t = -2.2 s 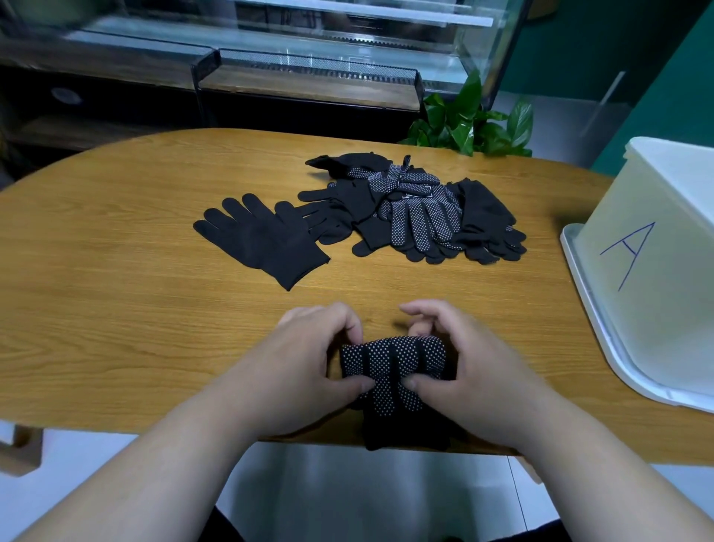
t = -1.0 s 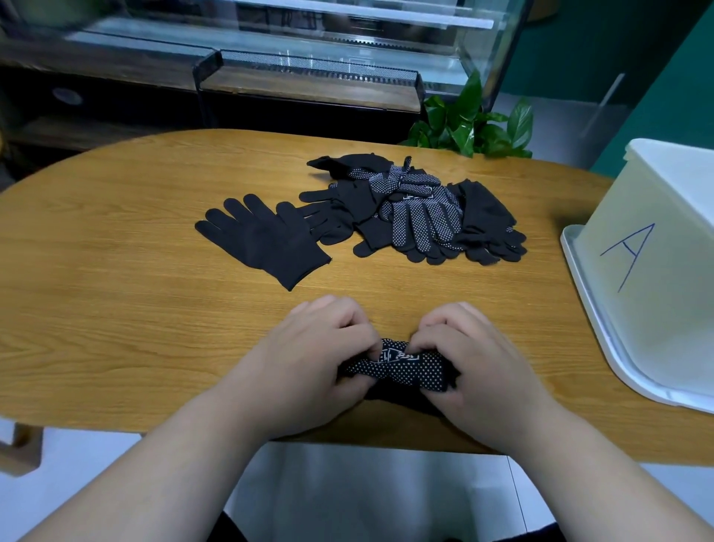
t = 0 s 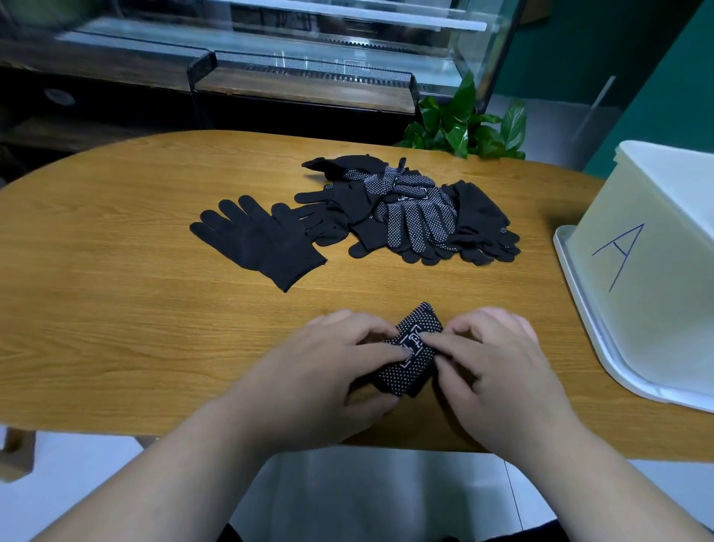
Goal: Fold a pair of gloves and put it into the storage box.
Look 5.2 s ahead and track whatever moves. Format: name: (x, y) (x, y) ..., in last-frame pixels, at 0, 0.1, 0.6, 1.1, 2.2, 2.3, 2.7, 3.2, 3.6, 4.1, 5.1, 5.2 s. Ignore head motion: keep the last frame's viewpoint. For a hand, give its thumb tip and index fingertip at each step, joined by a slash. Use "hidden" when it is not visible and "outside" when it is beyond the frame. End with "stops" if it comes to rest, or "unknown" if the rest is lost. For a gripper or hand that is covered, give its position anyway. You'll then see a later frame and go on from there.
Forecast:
folded pair of black dotted gloves: (411, 349) (408, 350) (409, 365) (399, 386) (388, 363) (388, 354) (380, 323) (381, 326) (380, 337) (412, 349) outside outside
left hand: (396, 397)/(412, 351) (399, 403)/(410, 353) (393, 385)/(404, 351) (381, 346)/(384, 345) (357, 338)/(356, 341) (354, 333)/(352, 336) (343, 306)/(341, 311) (344, 314)/(342, 316) (343, 316)/(340, 319) (378, 322)/(373, 324) (702, 178)/outside outside
right hand: (440, 353)/(423, 337) (433, 353)/(423, 336) (423, 374)/(415, 338) (426, 365)/(420, 338) (414, 388)/(399, 323) (418, 372)/(410, 304) (430, 329)/(442, 323) (423, 333)/(436, 332) (438, 352)/(448, 350) (446, 321)/(433, 319) outside outside

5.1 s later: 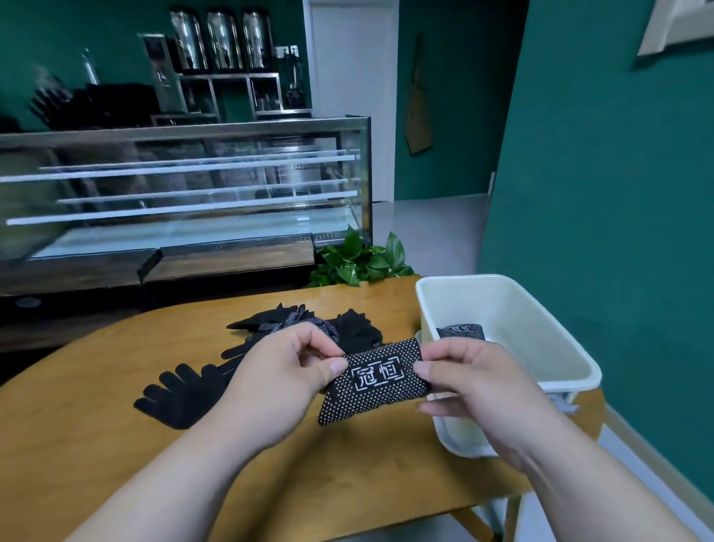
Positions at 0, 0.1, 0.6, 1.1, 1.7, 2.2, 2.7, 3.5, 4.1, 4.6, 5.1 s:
folded pair of black dotted gloves: (376, 381) (389, 371) (479, 318) (498, 336) (461, 317) (459, 325) (461, 324) hidden hidden hidden hidden
plain black glove: (192, 398) (192, 398) (192, 398) (192, 398) (192, 398) (192, 398) (192, 398) (192, 398) (192, 398) (170, 395) (200, 427)
left hand: (344, 360)/(345, 357) (356, 352)/(353, 355) (452, 304)/(450, 303) (477, 323)/(478, 317) (443, 292)/(448, 296) (445, 299)/(447, 302) (443, 304)/(446, 305) (364, 312)/(357, 320) (217, 435)/(222, 443) (174, 410)/(178, 411) (177, 406)/(183, 412)
right hand: (416, 369)/(412, 363) (425, 354)/(418, 347) (502, 304)/(507, 305) (522, 320)/(505, 318) (477, 298)/(473, 300) (473, 312)/(469, 314) (485, 315)/(483, 318) (399, 290)/(393, 301) (259, 431)/(264, 440) (210, 424)/(206, 406) (208, 452)/(218, 438)

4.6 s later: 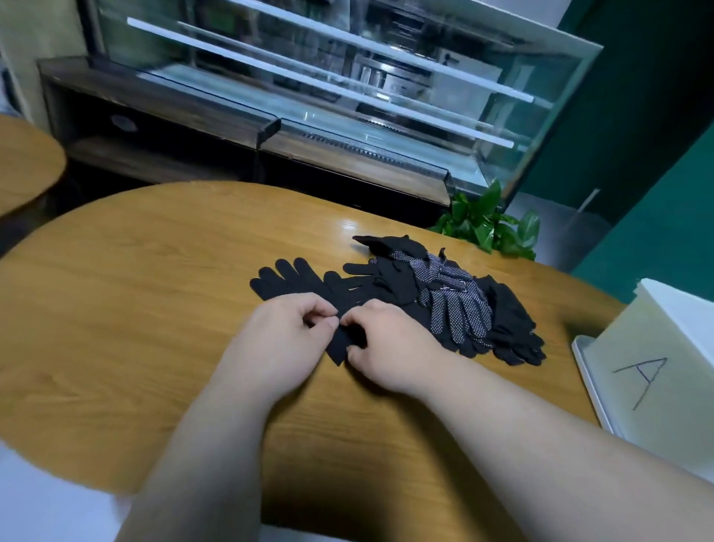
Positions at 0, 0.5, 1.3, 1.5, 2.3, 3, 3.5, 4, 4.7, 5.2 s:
plain black glove: (303, 291) (348, 347) (424, 441) (427, 441) (424, 453) stops
black glove with white dots and logo: (508, 315) (508, 315) (508, 315) (508, 315) (499, 310) (498, 298) (470, 347) (421, 332) (394, 394) (408, 417)
left hand: (331, 315)/(338, 320) (340, 313)/(349, 324) (413, 414)/(422, 396) (409, 416)/(435, 409) (409, 360)/(414, 365) (426, 348)/(428, 330) (426, 349)/(431, 338) (354, 317)/(363, 308) (367, 320)/(378, 323) (414, 415)/(418, 419)
right hand: (346, 346)/(338, 321) (351, 382)/(356, 367) (424, 522)/(424, 474) (426, 511)/(423, 478) (488, 303)/(517, 320) (530, 265)/(517, 245) (524, 292)/(518, 284) (451, 286)/(494, 294) (402, 477)/(413, 460) (430, 506)/(425, 484)

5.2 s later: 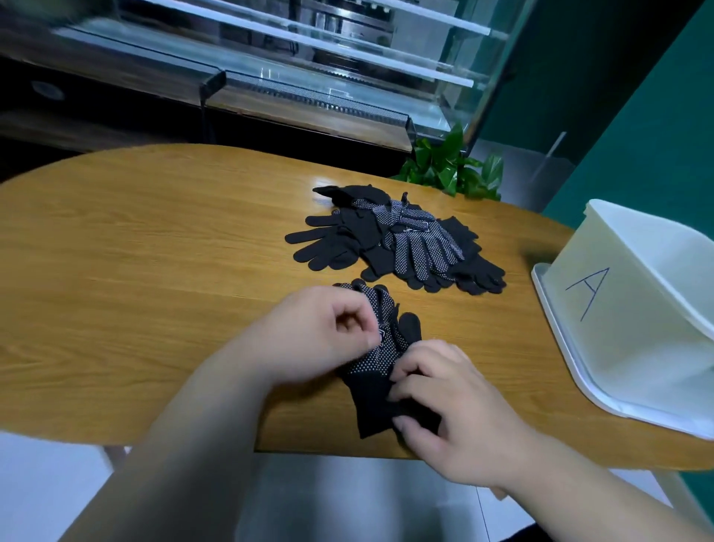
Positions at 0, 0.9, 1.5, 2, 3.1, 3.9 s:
plain black glove: (374, 408) (379, 422) (399, 449) outside hidden hidden
black glove with white dots and logo: (377, 350) (395, 358) (410, 380) (536, 507) (490, 432) (500, 457)
left hand: (375, 340)/(377, 342) (392, 463)/(395, 412) (377, 454)/(388, 443) (475, 431)/(491, 427) (459, 480)/(469, 461) (495, 482)/(465, 485)
right hand: (397, 418)/(391, 400) (418, 425)/(408, 419) (404, 479)/(422, 444) (491, 322)/(489, 326) (475, 337)/(468, 318) (531, 331)/(527, 351)

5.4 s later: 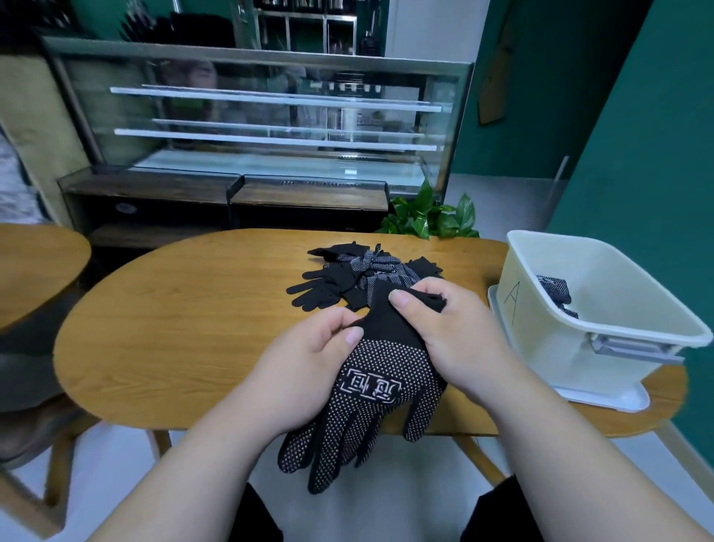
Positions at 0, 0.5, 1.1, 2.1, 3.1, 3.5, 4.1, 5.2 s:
black glove with white dots and logo: (374, 380) (390, 366) (365, 382) (392, 388) (361, 365) (382, 367) (378, 365) (362, 346)
left hand: (357, 326)/(369, 338) (379, 302)/(382, 301) (360, 335)/(361, 333) (357, 333)/(352, 342) (354, 420)/(353, 412) (384, 366)/(382, 340) (399, 379)/(372, 332) (393, 392)/(387, 368)
right hand: (393, 288)/(403, 315) (376, 278)/(386, 301) (376, 328)/(385, 332) (395, 330)/(397, 331) (389, 416)/(379, 409) (405, 361)/(405, 358) (394, 343)/(394, 348) (394, 338)/(389, 336)

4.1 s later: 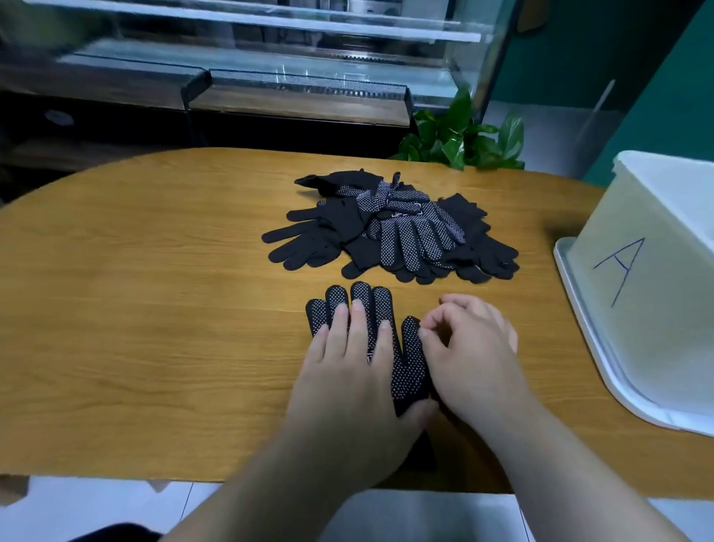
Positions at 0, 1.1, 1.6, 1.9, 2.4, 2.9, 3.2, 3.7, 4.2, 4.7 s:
black glove with white dots and logo: (399, 367) (374, 329) (389, 370) (387, 363) (389, 370) (391, 374) (401, 375) (403, 375) (389, 368) (365, 371)
left hand: (436, 396)/(390, 309) (422, 411)/(409, 361) (396, 350)/(376, 290) (392, 355)/(369, 296) (386, 339)/(351, 285) (382, 331)/(345, 297) (430, 400)/(406, 315) (439, 424)/(398, 312) (394, 377)/(374, 303) (338, 374)/(356, 292)
right hand: (423, 325)/(422, 333) (423, 319)/(414, 315) (390, 297)/(381, 283) (383, 300)/(376, 281) (382, 304)/(374, 297) (402, 281)/(393, 266) (421, 323)/(431, 324) (412, 335)/(431, 342) (401, 349)/(417, 350) (391, 382)/(372, 382)

